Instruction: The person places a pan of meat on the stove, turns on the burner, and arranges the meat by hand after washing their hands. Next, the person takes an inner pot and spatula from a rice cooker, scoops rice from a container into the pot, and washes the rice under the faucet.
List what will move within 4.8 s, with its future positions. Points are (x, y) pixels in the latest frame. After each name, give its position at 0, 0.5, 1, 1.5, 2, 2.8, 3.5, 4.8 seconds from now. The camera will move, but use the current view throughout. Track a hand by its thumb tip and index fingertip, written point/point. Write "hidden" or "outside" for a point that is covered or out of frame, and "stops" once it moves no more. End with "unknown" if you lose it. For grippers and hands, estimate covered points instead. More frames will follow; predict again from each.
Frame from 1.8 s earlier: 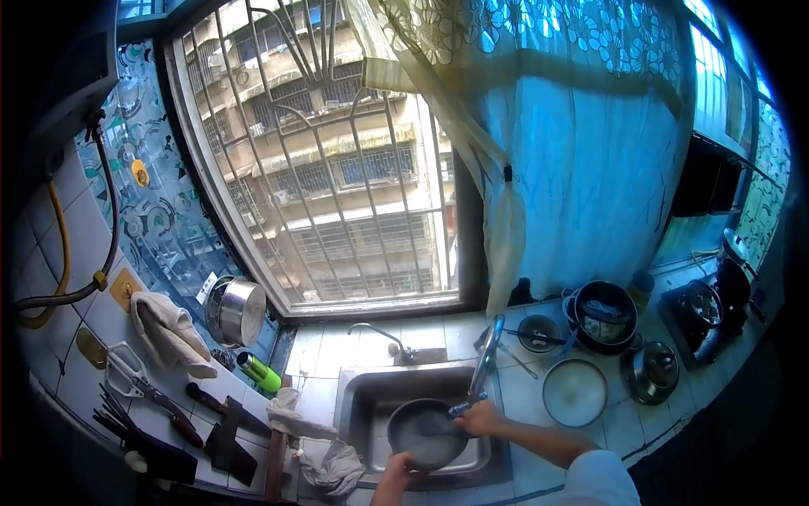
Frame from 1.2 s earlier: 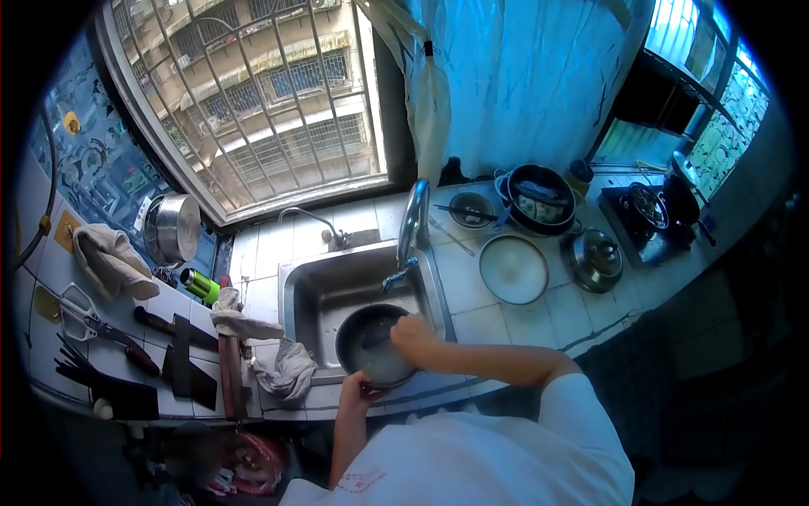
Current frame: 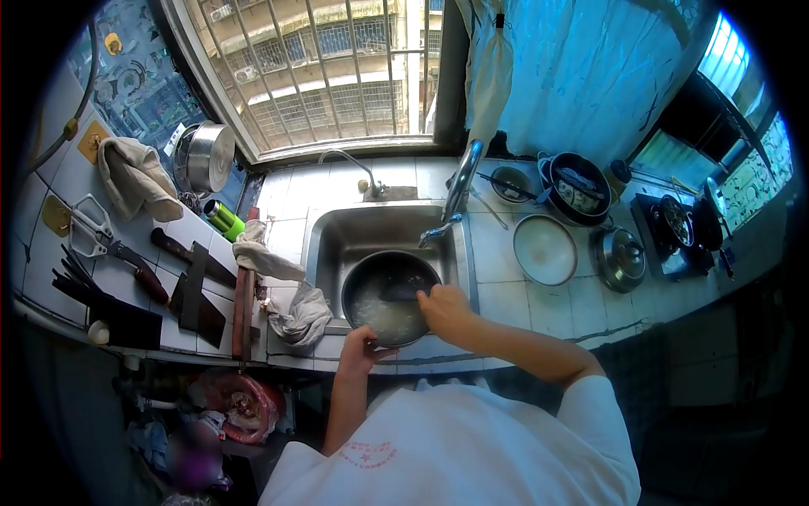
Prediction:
rice cooker inner pot: (391, 299) (390, 293) (382, 294) (381, 297) (386, 297) (384, 291) (379, 290) (365, 280)
black spatula: (404, 293) (418, 307) (444, 301) (454, 299) (425, 298) (444, 293) (446, 315) (429, 313)
left hand: (372, 334)/(383, 324) (370, 327)/(379, 318) (364, 320)/(372, 317) (363, 317)/(370, 315) (365, 315)/(374, 316) (363, 309)/(369, 308) (358, 304)/(361, 304) (340, 286)/(339, 288)
right hand: (431, 308)/(423, 297) (463, 335)/(452, 319) (470, 334)/(466, 320) (472, 333)/(471, 321) (449, 324)/(445, 309) (464, 328)/(458, 313) (466, 344)/(463, 330) (444, 342)/(441, 329)

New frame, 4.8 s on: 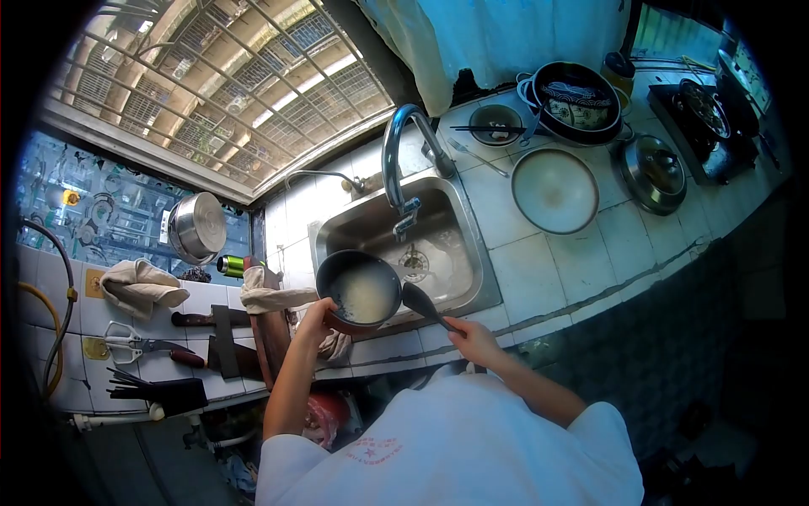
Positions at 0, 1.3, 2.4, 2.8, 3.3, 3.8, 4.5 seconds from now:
rice cooker inner pot: (358, 291) (354, 287) (341, 281) (342, 281) (343, 284) (321, 263) (307, 206)
black spatula: (427, 307) (418, 310) (405, 310) (405, 311) (413, 304) (413, 284) (400, 290)
left hand: (334, 306)/(335, 307) (330, 296)/(332, 290) (316, 289)/(317, 283) (317, 289)/(317, 281) (318, 295)/(322, 293) (312, 288)/(325, 274) (311, 226)/(311, 225)
right hand: (450, 335)/(447, 320) (442, 337)/(438, 322) (429, 338)/(423, 322) (429, 339)/(423, 323) (438, 333)/(433, 318) (440, 318)/(437, 300) (424, 324)/(422, 303)

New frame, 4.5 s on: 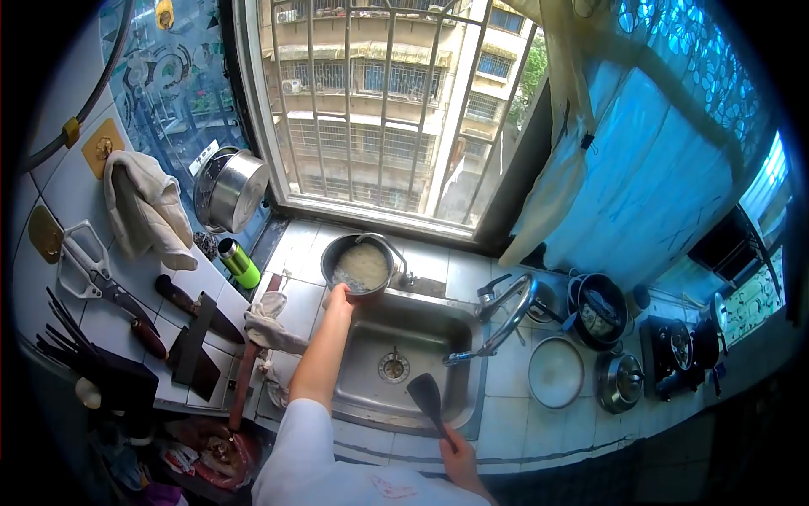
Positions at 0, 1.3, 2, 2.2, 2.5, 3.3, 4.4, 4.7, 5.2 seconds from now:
black spatula: (431, 406) (351, 380) (343, 398) (346, 405) (353, 416) (396, 400) (364, 400) (361, 406) (358, 412)
left hand: (348, 286)/(344, 283) (355, 404)/(363, 410) (349, 422)/(359, 430) (354, 428)/(364, 437) (359, 441)/(370, 445) (388, 416)/(403, 417) (363, 433)/(359, 440) (360, 437)/(356, 442) (353, 442)/(355, 447)
right hand: (443, 442)/(445, 425) (406, 281)/(417, 278) (413, 285)/(419, 278) (414, 275)/(414, 271) (395, 306)/(408, 299) (397, 447)/(393, 451) (373, 408)/(360, 425) (366, 418)/(356, 426) (360, 427)/(356, 421)

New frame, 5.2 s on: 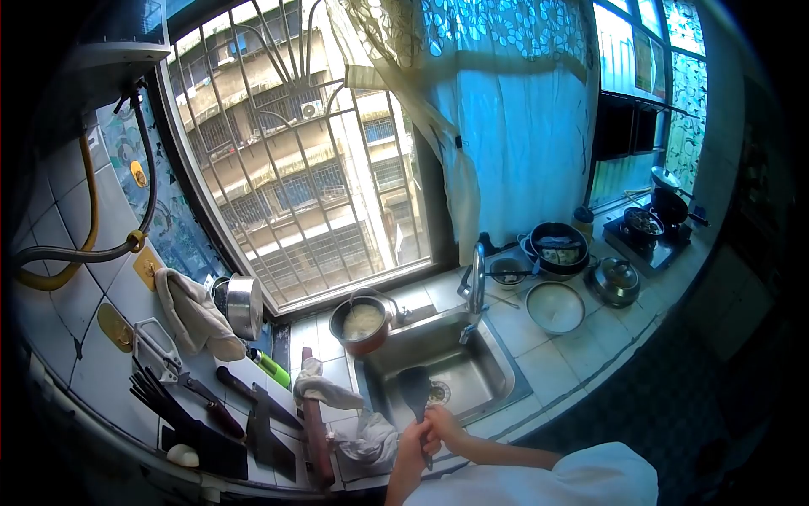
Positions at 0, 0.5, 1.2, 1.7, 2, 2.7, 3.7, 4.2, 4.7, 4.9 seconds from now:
black spatula: (417, 398) (419, 400) (419, 402) (419, 399) (416, 397) (396, 370) (389, 389) (381, 369) (392, 336) (410, 335)
left hand: (427, 421)/(431, 424) (429, 423)/(431, 431) (426, 424)/(432, 427) (426, 422)/(431, 425) (425, 418)/(426, 422) (406, 382)/(414, 387) (408, 398)/(414, 400) (403, 378)/(408, 376) (382, 345)/(391, 351) (360, 332)/(369, 341)
right hand: (427, 412)/(422, 414) (430, 414)/(426, 415) (428, 414)/(424, 416) (429, 413)/(426, 415) (427, 410)/(424, 413) (421, 370)/(419, 372) (404, 317)/(412, 313) (401, 308)/(411, 313) (410, 345)/(409, 352) (433, 352)/(435, 356)

